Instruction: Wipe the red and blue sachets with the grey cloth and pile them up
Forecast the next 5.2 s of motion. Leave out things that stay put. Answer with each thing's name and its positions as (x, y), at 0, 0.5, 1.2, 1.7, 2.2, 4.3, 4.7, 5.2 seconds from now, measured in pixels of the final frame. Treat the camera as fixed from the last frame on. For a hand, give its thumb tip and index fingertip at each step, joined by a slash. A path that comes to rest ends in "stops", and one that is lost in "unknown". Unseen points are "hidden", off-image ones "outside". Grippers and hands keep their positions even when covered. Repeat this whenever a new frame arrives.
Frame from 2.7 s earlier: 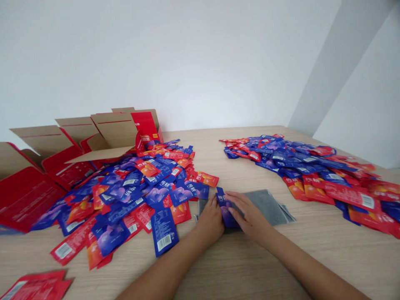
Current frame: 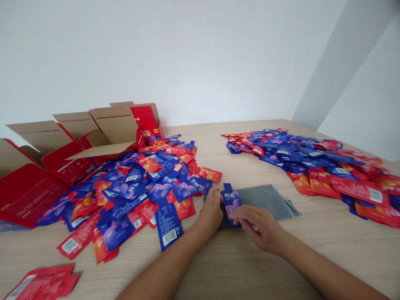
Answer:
blue sachet: (232, 206) (237, 196) (228, 201) (249, 198) (243, 197) hidden hidden hidden
left hand: (217, 204)/(224, 203) (217, 208)/(227, 207) (219, 205)/(224, 190) (227, 207)/(234, 200) (223, 203)/(228, 195) (228, 203)/(233, 197) (219, 201)/(227, 198) (221, 201)/(230, 199)
right hand: (240, 219)/(227, 218) (239, 211)/(229, 204) (234, 216)/(223, 206) (225, 229)/(212, 211) (242, 199)/(241, 194) unknown

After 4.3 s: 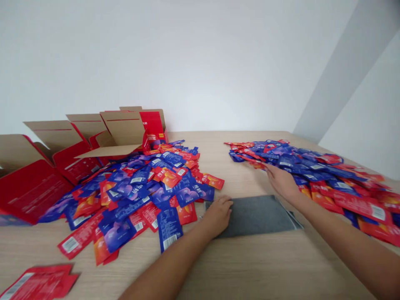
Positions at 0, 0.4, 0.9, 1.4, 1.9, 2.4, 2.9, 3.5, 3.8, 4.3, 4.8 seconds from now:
red sachet: hidden (245, 212) (249, 207) (240, 219) (250, 208) (237, 215) (246, 201) (237, 212) (238, 202) (235, 202) (155, 169)
left hand: (230, 211)/(235, 205) (222, 209)/(230, 205) (223, 208)/(232, 207) (219, 209)/(227, 194) (221, 207)/(229, 197) (219, 209)/(228, 197) (219, 211)/(229, 198) (220, 206)/(227, 195) (223, 205)/(227, 194) (229, 195)/(226, 193) (191, 171)/(194, 174)

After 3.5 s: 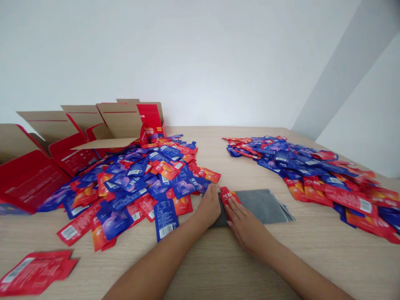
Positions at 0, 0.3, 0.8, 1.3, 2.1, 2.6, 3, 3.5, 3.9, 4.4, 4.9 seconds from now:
red sachet: (230, 203) (233, 194) (231, 194) (151, 160) stops
blue sachet: hidden hidden hidden hidden (232, 152) (245, 155) (231, 202) (238, 201) (240, 194) (241, 201) (238, 195)
left hand: (214, 198)/(222, 187) (218, 197)/(222, 186) (224, 187)/(221, 186) (187, 164)/(190, 167) (234, 218)/(235, 200) (231, 215)/(234, 200) (215, 200)/(219, 188) (217, 203)/(224, 193) (216, 203)/(220, 189) stops
right hand: (228, 220)/(222, 204) (228, 207)/(223, 194) (238, 200)/(231, 188) (234, 202)/(227, 194) (233, 155)/(230, 149) (250, 161)/(244, 154) (242, 212)/(229, 207) (242, 207)/(233, 201) (242, 206)/(232, 199) (238, 215)/(234, 206) (238, 207)/(233, 199)

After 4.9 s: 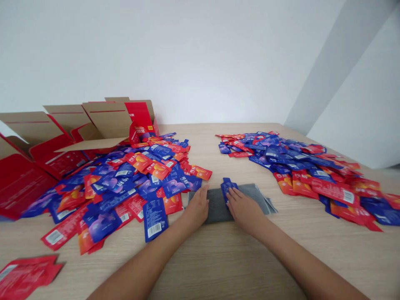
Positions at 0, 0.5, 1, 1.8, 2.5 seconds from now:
blue sachet: (229, 192) (213, 200) (224, 191) (144, 146) hidden
left hand: (206, 200)/(210, 186) (202, 201)/(206, 183) (204, 198)/(210, 187) (160, 150)/(163, 151) (221, 212)/(223, 195)
right hand: (228, 204)/(225, 196) (220, 222)/(209, 214) (222, 205)/(215, 195) (233, 197)/(230, 181) (240, 156)/(238, 154)

